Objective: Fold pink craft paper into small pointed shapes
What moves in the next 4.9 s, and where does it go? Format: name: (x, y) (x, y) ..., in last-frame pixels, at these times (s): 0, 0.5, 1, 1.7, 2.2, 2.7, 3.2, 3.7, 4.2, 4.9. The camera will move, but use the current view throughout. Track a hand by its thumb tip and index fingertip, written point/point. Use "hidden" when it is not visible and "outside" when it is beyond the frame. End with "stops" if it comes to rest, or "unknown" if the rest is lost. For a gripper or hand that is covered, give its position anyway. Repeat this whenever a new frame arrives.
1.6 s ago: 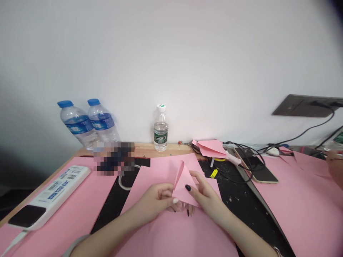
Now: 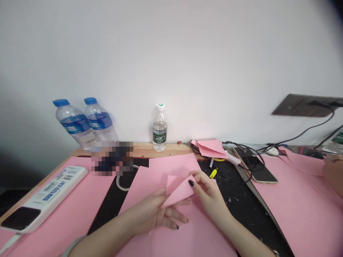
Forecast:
small pink paper square: (178, 190) (177, 197) (179, 208) (177, 211) (179, 211) (185, 203) (187, 201) (189, 195) (186, 187) (186, 192)
left hand: (179, 194)/(185, 192) (177, 188)/(185, 190) (178, 190)/(186, 204) (175, 186)/(189, 232) (176, 188)/(189, 234) (180, 197)/(179, 209) (177, 200)/(177, 204) (175, 196)/(169, 192) (171, 187)/(164, 192) (172, 189)/(164, 195)
right hand: (192, 180)/(193, 189) (185, 192)/(187, 197) (185, 189)/(187, 197) (183, 193)/(188, 200) (182, 194)/(186, 196) (189, 186)/(192, 193) (188, 185)/(189, 189) (194, 178)/(200, 178) (204, 186)/(192, 185) (192, 183)/(194, 190)

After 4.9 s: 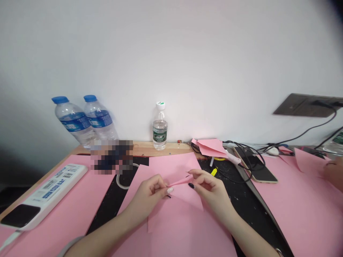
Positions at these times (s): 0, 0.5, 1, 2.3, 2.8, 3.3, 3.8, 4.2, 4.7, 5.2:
small pink paper square: (186, 191) (186, 197) (184, 198) (186, 194) (188, 193) (186, 204) (188, 209) (189, 209) (174, 179) (187, 187)
left hand: (172, 188)/(164, 193) (170, 181)/(164, 186) (172, 184)/(175, 181) (171, 183)/(173, 186) (171, 182)/(170, 189) (176, 195)/(170, 207) (178, 199)/(167, 211) (180, 200)/(170, 215) (167, 179)/(161, 198) (177, 189)/(176, 208)
right hand: (192, 182)/(195, 189) (189, 184)/(197, 189) (187, 187)/(193, 185) (191, 183)/(195, 186) (193, 181)/(197, 183) (186, 190)/(189, 191) (184, 191)/(187, 192) (184, 191)/(188, 191) (194, 178)/(192, 179) (172, 208)/(175, 206)

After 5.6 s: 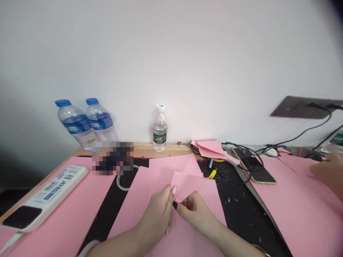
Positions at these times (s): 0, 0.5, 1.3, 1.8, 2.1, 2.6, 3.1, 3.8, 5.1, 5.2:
small pink paper square: (186, 186) (186, 187) (180, 183) (178, 182) (178, 183) (180, 191) (177, 200) (183, 201) (183, 196) (183, 196)
left hand: (175, 188)/(174, 206) (175, 188)/(174, 201) (173, 184)/(171, 199) (170, 182)/(166, 199) (171, 183)/(172, 197) (170, 179)/(179, 184) (183, 203)/(192, 203) (177, 203)/(187, 198) (169, 193)/(172, 195) (167, 192)/(171, 195)
right hand: (174, 202)/(184, 208) (173, 203)/(183, 227) (193, 178)/(199, 194) (210, 167)/(210, 179) (190, 177)/(190, 192) (191, 176)/(196, 190) (187, 183)/(188, 189) (187, 193)/(179, 183) (193, 190)/(190, 190) (195, 190)/(191, 191)

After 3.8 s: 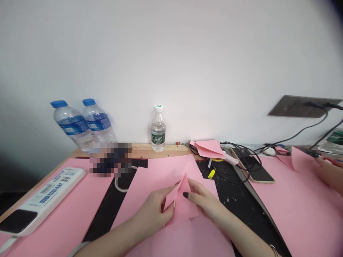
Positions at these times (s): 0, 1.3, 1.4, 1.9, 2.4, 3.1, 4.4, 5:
small pink paper square: (181, 201) (181, 197) (181, 197) (178, 191) (178, 192) (177, 197) (174, 205) (185, 181)
left hand: (175, 204)/(186, 198) (167, 194)/(170, 196) (165, 193)/(169, 196) (172, 188)/(173, 174) (174, 194)/(174, 184) (174, 200)/(170, 199) (174, 195)/(172, 203) (158, 173)/(148, 188)
right hand: (185, 194)/(177, 184) (192, 191)/(188, 191) (193, 191)/(189, 191) (182, 190)/(182, 180) (181, 192)/(182, 184) (183, 198)/(180, 186) (179, 195)/(188, 203) (193, 176)/(196, 186)

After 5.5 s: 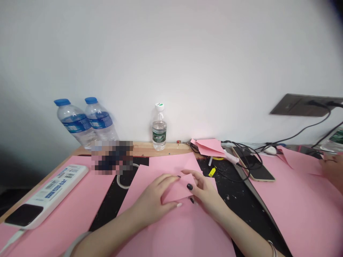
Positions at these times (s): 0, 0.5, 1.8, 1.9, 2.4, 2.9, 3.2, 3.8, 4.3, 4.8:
left hand: (179, 204)/(180, 178) (178, 201)/(176, 171) (171, 181)/(177, 186) (174, 184)/(177, 188) (173, 185)/(178, 184) (169, 190)/(174, 186) (170, 183)/(174, 186) (175, 191)/(177, 183) stops
right hand: (185, 184)/(182, 173) (186, 187)/(182, 189) (186, 183)/(184, 185) (186, 182)/(183, 184) (183, 188)/(180, 194) (188, 189)/(184, 185) (188, 186)/(186, 188) (182, 193)/(181, 183) (181, 192)/(184, 187) (181, 193)/(183, 187)

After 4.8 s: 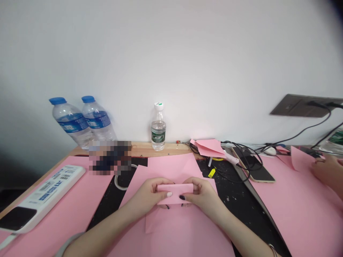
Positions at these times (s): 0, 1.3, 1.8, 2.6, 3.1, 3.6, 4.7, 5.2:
small pink paper square: (175, 193) (178, 201) (175, 192) (177, 191) (180, 187) (179, 187) (178, 184) (178, 178)
left hand: (173, 195)/(176, 186) (174, 202)/(178, 190) (174, 194)/(174, 185) (168, 184)/(162, 193) (176, 203)/(177, 177) (169, 187)/(173, 190) (167, 179)/(164, 182) (164, 178)/(164, 176)
right hand: (180, 195)/(183, 189) (183, 189)/(192, 196) (183, 186)/(185, 193) (186, 184)/(193, 196) (188, 181)/(187, 172) (188, 185)/(184, 177) (191, 177)/(191, 183) (195, 177)/(191, 173)

